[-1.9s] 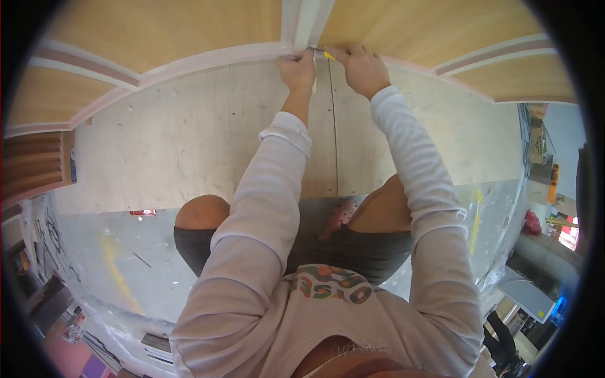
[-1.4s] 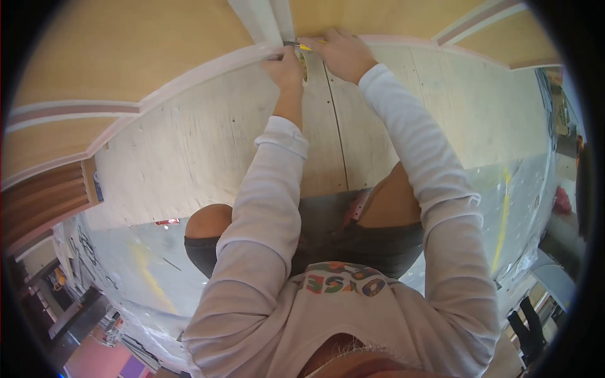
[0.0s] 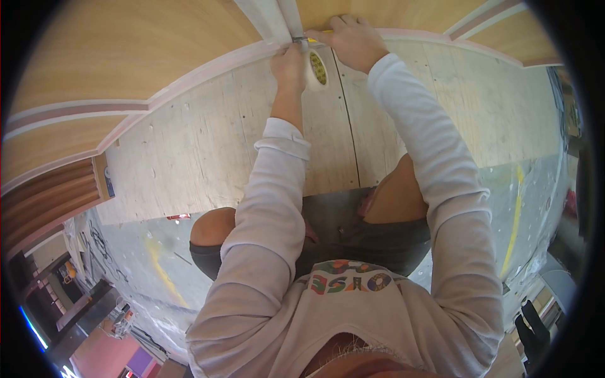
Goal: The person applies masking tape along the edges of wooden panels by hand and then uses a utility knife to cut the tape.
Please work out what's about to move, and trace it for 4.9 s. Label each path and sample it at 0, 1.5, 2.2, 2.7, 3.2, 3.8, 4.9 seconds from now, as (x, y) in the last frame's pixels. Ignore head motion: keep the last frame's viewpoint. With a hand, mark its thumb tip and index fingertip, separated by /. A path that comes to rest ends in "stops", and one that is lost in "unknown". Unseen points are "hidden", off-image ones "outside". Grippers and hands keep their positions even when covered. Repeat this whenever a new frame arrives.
yellow utility knife: (319, 38) (324, 37) (324, 38) (320, 39) (324, 38) (372, 59) (404, 91)
roll of masking tape: (317, 69) (322, 64) (321, 65) (322, 65) (323, 65) (323, 76) (346, 85)
left hand: (296, 41)/(299, 41) (296, 39)/(305, 44) (296, 39)/(302, 44) (296, 39)/(303, 44) (298, 39)/(303, 41) (303, 45)/(303, 50) (332, 56)/(330, 48)
right hand: (338, 35)/(310, 30) (343, 36)/(313, 31) (332, 39)/(314, 31) (335, 37)/(310, 31) (343, 37)/(315, 30) (381, 62)/(369, 52) (339, 75)/(349, 54)

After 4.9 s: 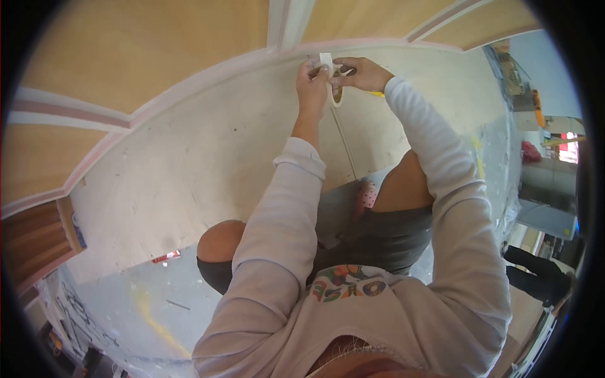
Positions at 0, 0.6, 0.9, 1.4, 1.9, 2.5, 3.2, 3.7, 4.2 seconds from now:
roll of masking tape: (336, 87) (386, 87) (378, 82) hidden hidden hidden hidden hidden (346, 73)
left hand: (324, 62)/(319, 56) (385, 61)/(384, 65) (372, 57)/(365, 56) (320, 46)/(310, 44) (287, 52)/(281, 50) (301, 45)/(285, 41) (323, 49)/(315, 44) unknown
right hand: (332, 78)/(333, 61) (385, 38)/(384, 43) (391, 74)/(388, 62) (358, 63)/(341, 51) (353, 54)/(348, 57) (338, 42)/(337, 44) (344, 51)/(343, 53) unknown

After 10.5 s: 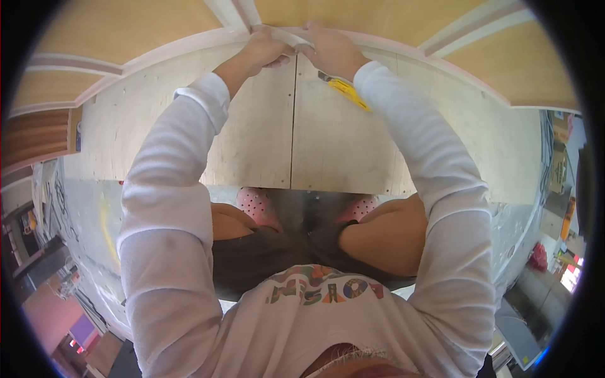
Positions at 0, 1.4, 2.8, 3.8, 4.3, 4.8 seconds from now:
roll of masking tape: (316, 47) (420, 60) (421, 63) (414, 58) stops
left hand: (298, 48)/(285, 39) (285, 59)/(274, 44) (274, 63)/(271, 41) (268, 67)/(253, 31) (268, 67)/(255, 35) (312, 41)/(304, 42)
right hand: (299, 46)/(306, 27) (377, 35)/(381, 31) (378, 37)/(384, 36) (372, 36)/(374, 36) (372, 34)/(374, 35) (368, 34)/(367, 35)

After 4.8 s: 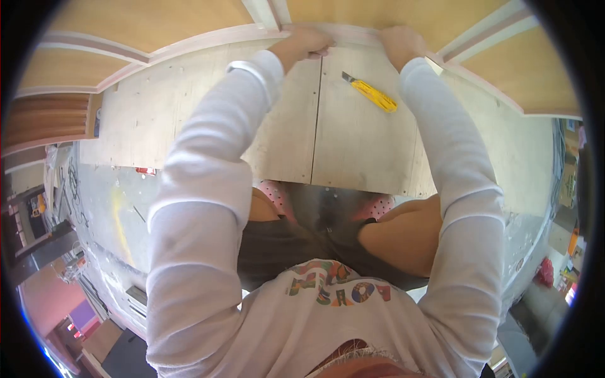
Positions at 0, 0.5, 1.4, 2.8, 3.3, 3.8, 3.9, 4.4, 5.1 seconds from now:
roll of masking tape: (431, 64) (431, 65) (433, 64) (431, 81) hidden hidden hidden hidden (386, 62)
left hand: (338, 42)/(331, 42) (332, 28)/(327, 29) (330, 28)/(318, 26) (367, 30)/(352, 30) (366, 31)/(352, 28) (369, 34)/(354, 31) (369, 33)/(355, 30) (351, 29)/(343, 26) (354, 30)/(346, 28)
right hand: (390, 38)/(389, 39) (393, 38)/(391, 39) (397, 38)/(396, 40) (421, 79)/(422, 58) (450, 67)/(449, 70) (444, 64)/(443, 66) (445, 63)/(444, 65) (437, 77)/(439, 68) (390, 43)/(387, 35)

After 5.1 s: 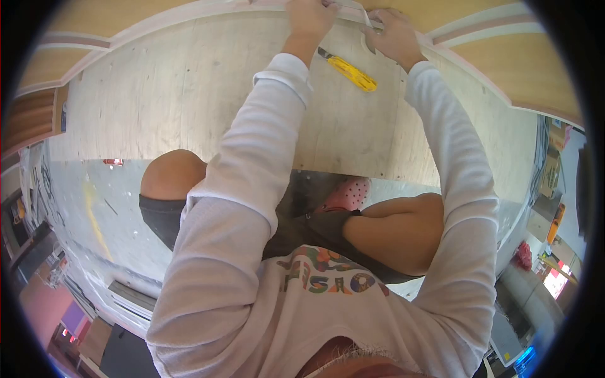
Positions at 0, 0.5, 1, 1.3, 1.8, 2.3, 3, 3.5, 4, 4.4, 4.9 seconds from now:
yellow utility knife: (350, 71) (350, 71) (350, 71) (350, 71) (350, 71) (350, 71) (350, 71) (350, 71) (350, 71) (350, 71) (329, 56)
roll of masking tape: (370, 39) (378, 39) (444, 76) (448, 81) (457, 69) (459, 71) (464, 64) (463, 67) (463, 66) (461, 66) (453, 73)
left hand: (336, 3)/outside (334, 5)/(331, 1) (401, 61)/(391, 53) (426, 68)/(421, 56) (437, 50)/(437, 48) (438, 57)/(445, 52) (434, 54)/(432, 44) (430, 67)/(427, 59) (446, 52)/(444, 49) (442, 47)/(444, 50) (441, 49)/(443, 55)
right hand: (377, 19)/(373, 10) (395, 59)/(388, 51) (420, 69)/(434, 71) (429, 83)/(440, 80) (440, 70)/(448, 63) (457, 64)/(470, 55) (452, 69)/(457, 61) (450, 71)/(458, 67) (454, 70)/(461, 65) (414, 55)/(419, 50) (344, 65)/(338, 54)

